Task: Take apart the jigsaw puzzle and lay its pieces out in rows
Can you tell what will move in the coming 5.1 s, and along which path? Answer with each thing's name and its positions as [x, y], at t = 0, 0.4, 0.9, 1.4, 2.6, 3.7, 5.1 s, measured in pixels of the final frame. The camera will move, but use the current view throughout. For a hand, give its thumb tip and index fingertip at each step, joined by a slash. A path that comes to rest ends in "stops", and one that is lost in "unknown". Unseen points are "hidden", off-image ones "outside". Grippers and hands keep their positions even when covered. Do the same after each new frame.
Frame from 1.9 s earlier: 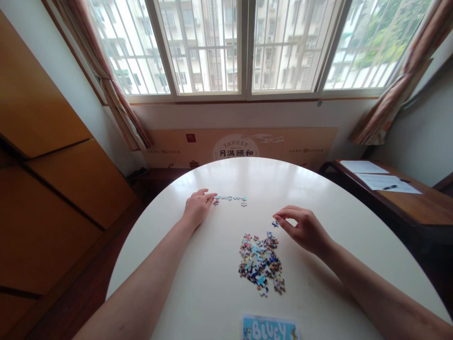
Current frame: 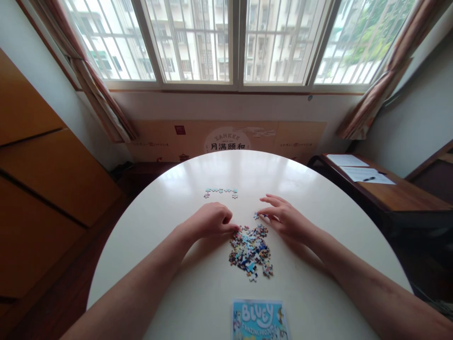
pale multicolored puzzle piece: [256, 216] [249, 216] [226, 200] [228, 196] hidden [229, 196] [229, 196]
purple-gray puzzle piece: hidden hidden hidden hidden hidden [258, 216] [222, 197]
left hand: [238, 228]/[220, 229] [246, 221]/[250, 218] [225, 208]/[227, 206] [225, 202]/[227, 199] [225, 201]/[228, 198] [251, 221]/[252, 218] [217, 203]/[222, 201]

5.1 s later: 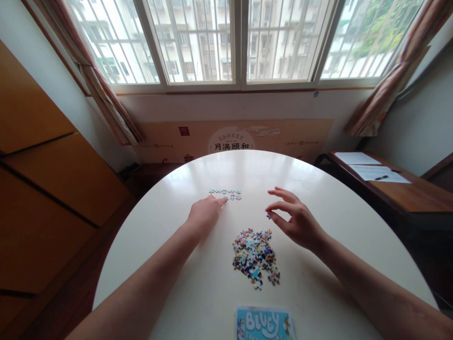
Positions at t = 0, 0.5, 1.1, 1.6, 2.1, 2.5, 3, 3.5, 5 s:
reddish patterned puzzle piece: hidden hidden hidden hidden hidden [241, 229] [242, 228] [240, 227] [221, 215]
left hand: [220, 204]/[226, 202] [218, 204]/[224, 200] [220, 204]/[225, 199] [245, 229]/[240, 226] [244, 227]/[233, 230] [240, 227]/[227, 230] [241, 226]/[227, 229] [229, 220]/[233, 222] [215, 215]/[216, 219]
right hand: [271, 213]/[267, 214] [272, 213]/[267, 214] [272, 214]/[267, 215] [273, 231]/[267, 234] [279, 225]/[272, 233] [285, 221]/[269, 227] [283, 218]/[263, 219] [284, 221]/[268, 227] [281, 217]/[266, 222]

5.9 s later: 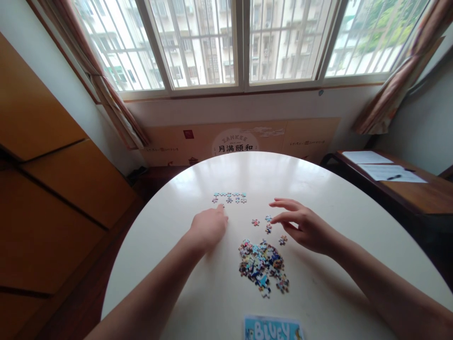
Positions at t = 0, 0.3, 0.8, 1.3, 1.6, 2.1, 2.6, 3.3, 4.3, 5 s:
orange and blue puzzle piece: hidden hidden hidden hidden hidden hidden hidden [248, 246] [249, 231] [248, 227]
left hand: [224, 218]/[222, 210] [224, 207]/[222, 210] [220, 203]/[222, 203] [220, 201]/[222, 203] [222, 202]/[224, 203] [222, 200]/[224, 201] [245, 234]/[233, 237] [247, 247]/[251, 245] [247, 233]/[245, 233] [242, 225]/[244, 225]
right hand: [285, 222]/[271, 226] [285, 222]/[272, 227] [285, 221]/[272, 226] [287, 218]/[274, 221] [289, 222]/[277, 225] [290, 238]/[282, 241] [278, 233]/[267, 232] [280, 238]/[261, 244] [268, 244]/[263, 246] [273, 230]/[270, 229]

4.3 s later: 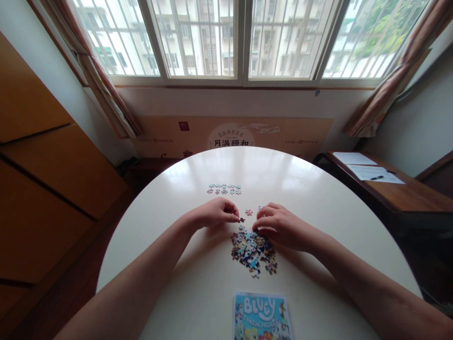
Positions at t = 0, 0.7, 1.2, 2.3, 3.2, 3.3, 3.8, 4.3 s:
left hand: [240, 222]/[238, 222] [235, 215]/[237, 215] [239, 220]/[246, 219] [239, 220]/[241, 220] [240, 228]/[244, 230] [239, 225]/[244, 227] [241, 225]/[236, 222] [245, 234]/[231, 230]
right hand: [259, 232]/[254, 234] [264, 220]/[262, 219] [267, 223]/[253, 227] [273, 217]/[265, 219] [272, 221]/[258, 225] [274, 220]/[259, 226] [272, 233]/[252, 241] [272, 234]/[253, 241]

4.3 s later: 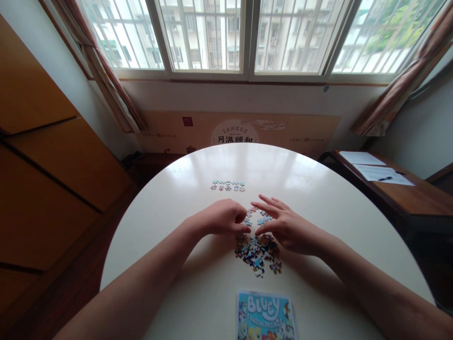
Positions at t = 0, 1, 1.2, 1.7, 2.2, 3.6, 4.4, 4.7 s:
light blue puzzle piece: hidden [252, 230] [250, 227] [242, 222] [213, 207] [211, 193] hidden hidden
left hand: [249, 232]/[234, 227] [248, 238]/[233, 228] [244, 227]/[232, 221] [242, 221]/[226, 219] [214, 205]/[199, 204] [210, 193]/[210, 194] [220, 198]/[221, 199] [238, 215]/[243, 211]
right hand: [276, 232]/[256, 239] [272, 232]/[255, 233] [270, 233]/[253, 232] [267, 227]/[245, 217] [279, 213]/[258, 208] [278, 213]/[261, 213] [277, 213]/[261, 212] [275, 214]/[257, 209]

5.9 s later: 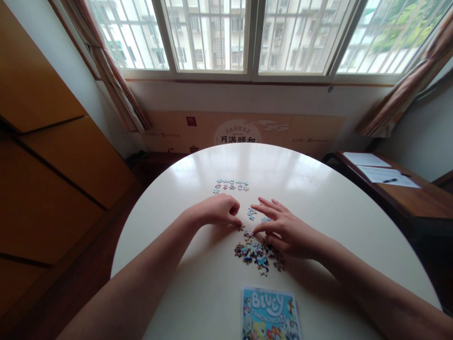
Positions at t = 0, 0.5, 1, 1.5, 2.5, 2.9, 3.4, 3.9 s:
light blue puzzle piece: [249, 234] [250, 234] [251, 228] [247, 215] [226, 207] [223, 200] [222, 195] [221, 193]
tan patterned puzzle piece: [241, 227] [237, 222] [241, 225] [252, 218] stops
left hand: [240, 227]/[229, 219] [233, 215]/[220, 211] [243, 222]/[228, 222] [250, 213]/[233, 220] [220, 204]/[226, 205] [223, 200]/[225, 201] [220, 196]/[223, 195] [221, 194]/[223, 195]
right hand: [269, 236]/[254, 237] [270, 235]/[253, 236] [270, 234]/[253, 234] [271, 232]/[247, 225] [282, 218]/[260, 218] stops

